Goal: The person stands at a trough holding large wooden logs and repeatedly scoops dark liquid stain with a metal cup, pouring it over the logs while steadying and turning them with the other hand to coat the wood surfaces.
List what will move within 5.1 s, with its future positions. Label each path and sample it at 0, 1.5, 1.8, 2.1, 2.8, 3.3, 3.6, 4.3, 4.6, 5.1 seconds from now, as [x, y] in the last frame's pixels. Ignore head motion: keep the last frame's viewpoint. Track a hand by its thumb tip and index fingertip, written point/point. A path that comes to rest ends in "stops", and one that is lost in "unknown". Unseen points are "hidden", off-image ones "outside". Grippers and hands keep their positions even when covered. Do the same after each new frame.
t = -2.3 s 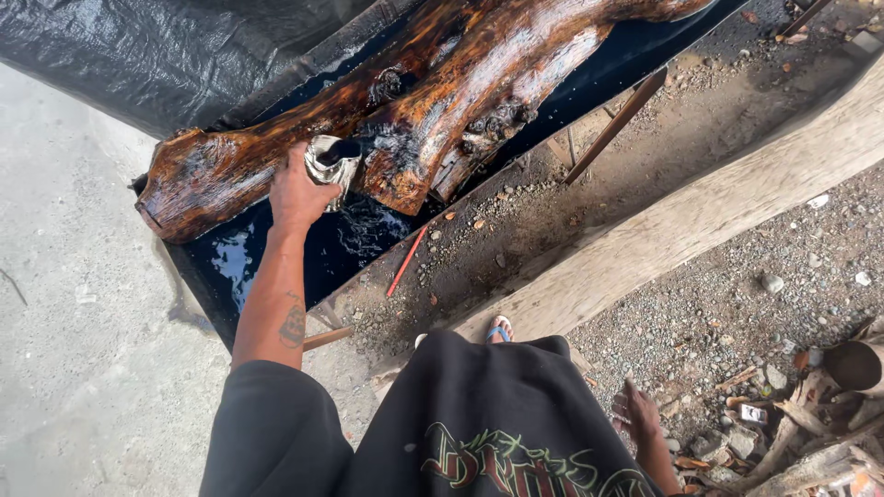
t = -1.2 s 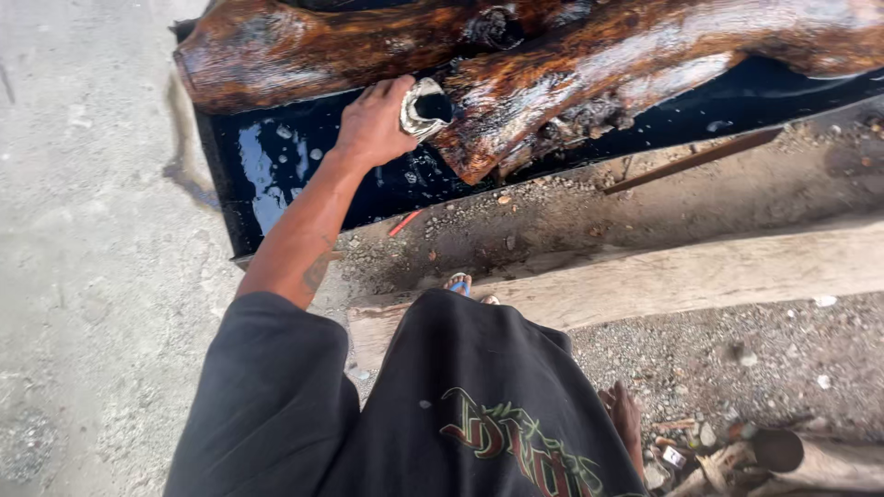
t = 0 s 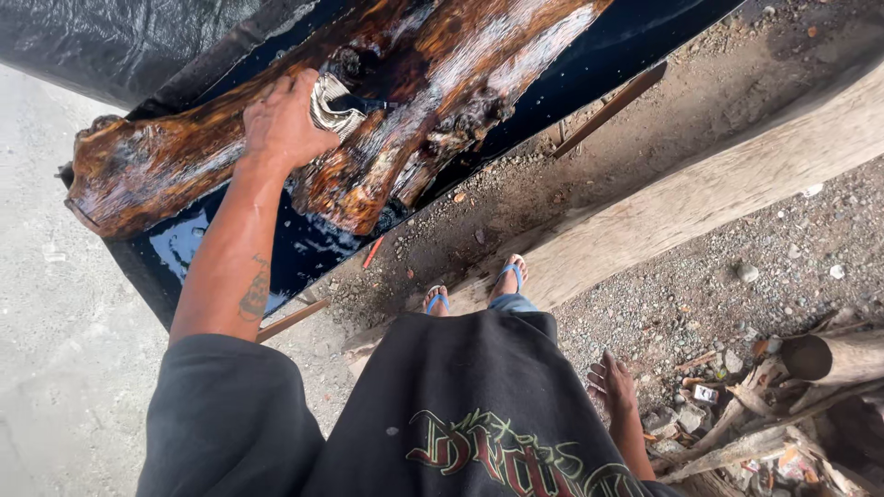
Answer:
ribbed metal tin cup: [336, 106] [483, 116] [504, 113] [556, 78] [604, 43] [591, 60] [580, 49] [513, 51] [500, 45] [569, 10]
long curved wooden log with a jagged end: [532, 21] [532, 21] [532, 21] [532, 21] outside outside outside outside outside outside
left hand: [333, 142]/[310, 75] [499, 141]/[454, 112] [503, 130]/[480, 116] [556, 108]/[528, 82] [460, 97]/[401, 39] [460, 107]/[392, 48] [461, 104]/[393, 47] [458, 98]/[399, 42] [452, 99]/[406, 37] [459, 100]/[412, 35]
right hand: [604, 340]/[597, 349] [492, 175]/[521, 109] [494, 163]/[540, 99] [546, 121]/[583, 63] [619, 58]/[594, 22] [598, 67]/[572, 37] [591, 67]/[575, 24] [525, 71]/[527, 13] [511, 66]/[517, 7] [563, 16]/outside

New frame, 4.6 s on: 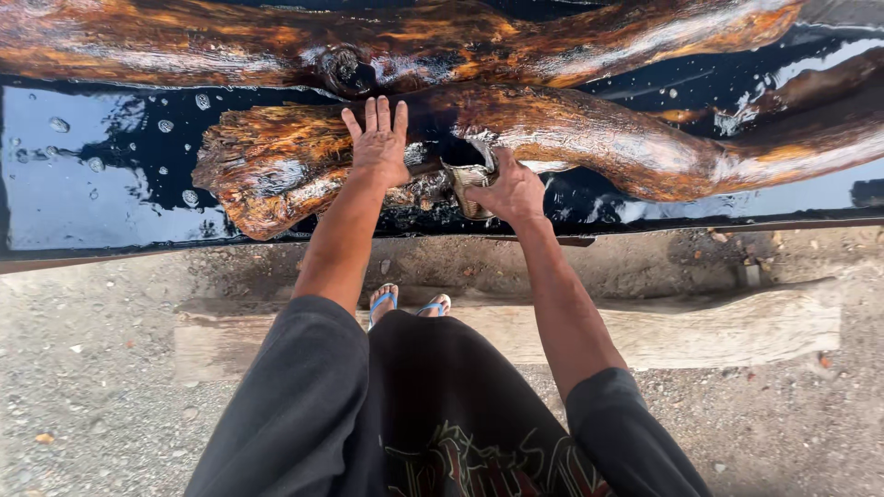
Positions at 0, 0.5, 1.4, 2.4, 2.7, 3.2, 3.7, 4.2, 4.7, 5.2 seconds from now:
ribbed metal tin cup: [470, 170] [538, 179] [657, 177] [553, 214] [525, 210] [526, 194] [482, 175] [415, 181] [427, 199] [401, 213]
long curved wooden log with a jagged end: [552, 124] [566, 125] [549, 133] [553, 147] [552, 147] [555, 134] [556, 123] [534, 116] [523, 117] [523, 118]
left hand: [407, 179]/[397, 102] [412, 185]/[403, 105] [411, 189]/[396, 103] [408, 199]/[381, 116] [409, 197]/[382, 114] [408, 187]/[391, 105] [354, 190]/[360, 114] [336, 189]/[362, 110] [335, 188]/[360, 103] [340, 184]/[358, 103]
right hand: [468, 193]/[500, 149] [529, 182]/[572, 163] [642, 195]/[688, 142] [552, 219]/[547, 187] [536, 231]/[537, 190] [521, 208]/[557, 173] [481, 197]/[508, 147] [418, 202]/[433, 153] [423, 212]/[437, 170] [393, 232]/[406, 178]

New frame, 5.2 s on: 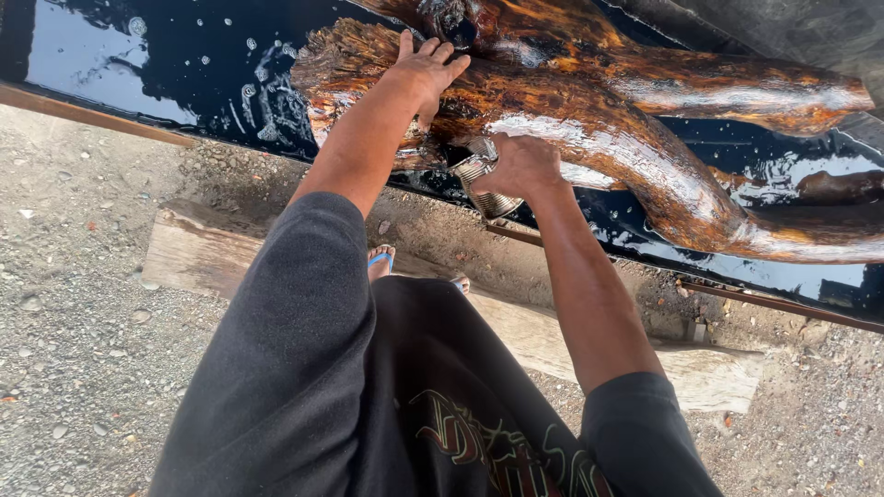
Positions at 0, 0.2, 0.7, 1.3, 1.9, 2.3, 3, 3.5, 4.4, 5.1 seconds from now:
ribbed metal tin cup: [483, 177] [493, 185] [594, 249] [593, 225] [597, 220] [599, 212] [651, 203] [618, 223] [605, 221] [606, 223]
long curved wooden log with a jagged end: [587, 124] [591, 121] [627, 149] [640, 171] [636, 177] [628, 165] [638, 173] [638, 182] [632, 175] [634, 173]
left hand: [422, 129]/[468, 55] [421, 127]/[465, 54] [463, 145]/[481, 65] [580, 152]/[585, 99] [565, 155]/[574, 102] [572, 151]/[578, 99] [581, 154]/[586, 99] [576, 152]/[584, 101] [575, 153]/[582, 104] [583, 155]/[589, 102]
right hand: [474, 193]/[496, 145] [486, 202]/[498, 157] [583, 271]/[621, 244] [602, 233]/[611, 208] [585, 239]/[614, 217] [601, 226]/[608, 222] [671, 213]/[635, 218] [614, 234]/[626, 234] [596, 226]/[604, 206] [595, 244]/[623, 227]

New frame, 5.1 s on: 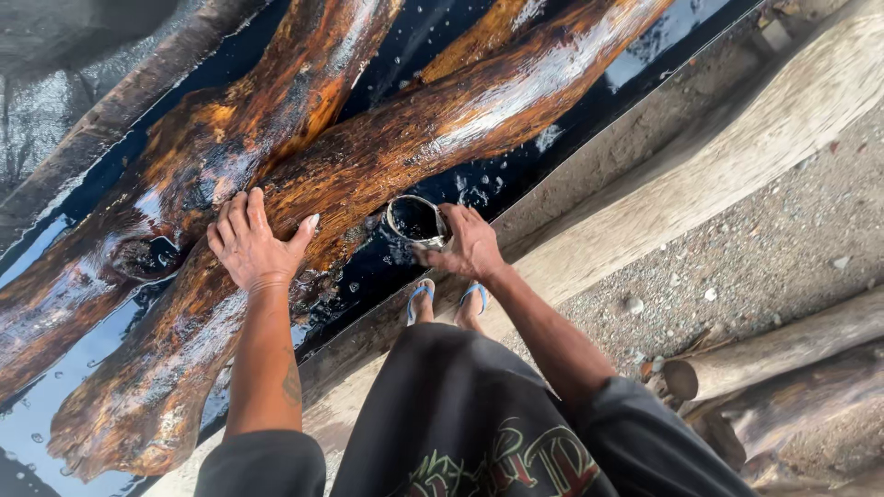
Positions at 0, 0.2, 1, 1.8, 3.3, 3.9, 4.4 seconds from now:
ribbed metal tin cup: [416, 226] [387, 228] [353, 229] [431, 187] [460, 211] [524, 138] [489, 162]
long curved wooden log with a jagged end: [387, 152] [380, 142] [382, 138] [400, 138] [405, 144] [435, 127] [428, 129]
left hand: [317, 218]/[257, 183] [301, 202]/[255, 177] [281, 192]/[256, 167] [286, 199]/[262, 177] [277, 218]/[260, 197] [283, 214]/[249, 197] [309, 199]/[238, 192]
right hand: [427, 256]/[438, 204] [398, 255]/[412, 200] [353, 236]/[370, 182] [449, 187]/[459, 165] [477, 235]/[476, 184] [545, 128]/[539, 141] [491, 178]/[512, 139]

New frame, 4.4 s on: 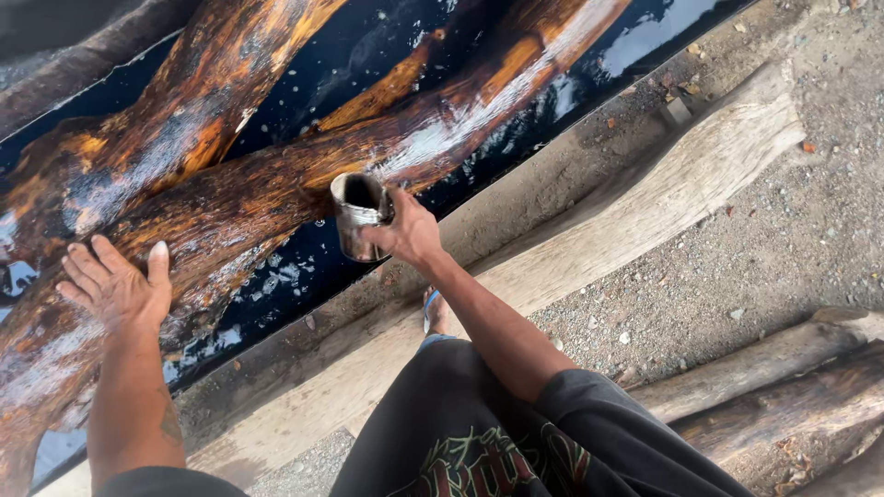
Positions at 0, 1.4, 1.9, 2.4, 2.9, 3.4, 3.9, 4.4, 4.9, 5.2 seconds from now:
ribbed metal tin cup: [362, 215] [668, 152] [709, 30] [679, 2] [639, 20] outside outside outside outside outside
long curved wooden log with a jagged end: [311, 177] [323, 162] [383, 167] [366, 179] [357, 178] [370, 176] [370, 172] [370, 165] [370, 169] [360, 170]
left hand: [164, 240]/[88, 228] [367, 194]/[323, 139] [458, 164]/[406, 101] [451, 178]/[395, 122] [454, 178]/[398, 123] [452, 175]/[399, 118] [457, 171]/[406, 112] [465, 164]/[415, 106] stops
right hand: [359, 231]/[390, 194] [706, 184]/[715, 144] [717, 55]/[739, 8] [694, 17]/outside [653, 40]/outside outside outside outside outside outside

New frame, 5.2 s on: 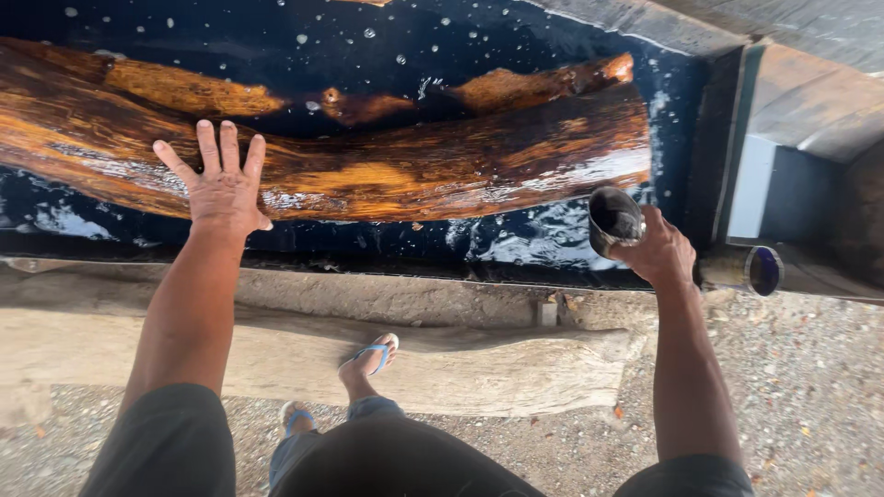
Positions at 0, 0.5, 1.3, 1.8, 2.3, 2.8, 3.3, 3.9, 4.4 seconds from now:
ribbed metal tin cup: [616, 222] [544, 239] [562, 241] [592, 195] [562, 169] [597, 182] [566, 240] [536, 241] [585, 223]
long curved wooden log with a jagged end: [117, 145] [55, 132] [94, 142] [108, 143] [114, 142] [115, 142] [104, 142] [112, 150] [136, 152]
left hand: [275, 227]/[259, 137] [254, 232]/[236, 137] [259, 228]/[242, 137] [267, 228]/[253, 137] [272, 226]/[257, 135] [272, 227]/[259, 136] [264, 231]/[247, 137] [270, 229]/[256, 137] [287, 224]/[276, 135]
right hand: [609, 251]/[643, 204] [537, 262]/[555, 221] [557, 258]/[587, 232] [590, 188]/[625, 185] [556, 158]/[601, 140] [604, 184]/[635, 181] [564, 262]/[589, 225] [526, 267]/[558, 233] [575, 247]/[616, 209]

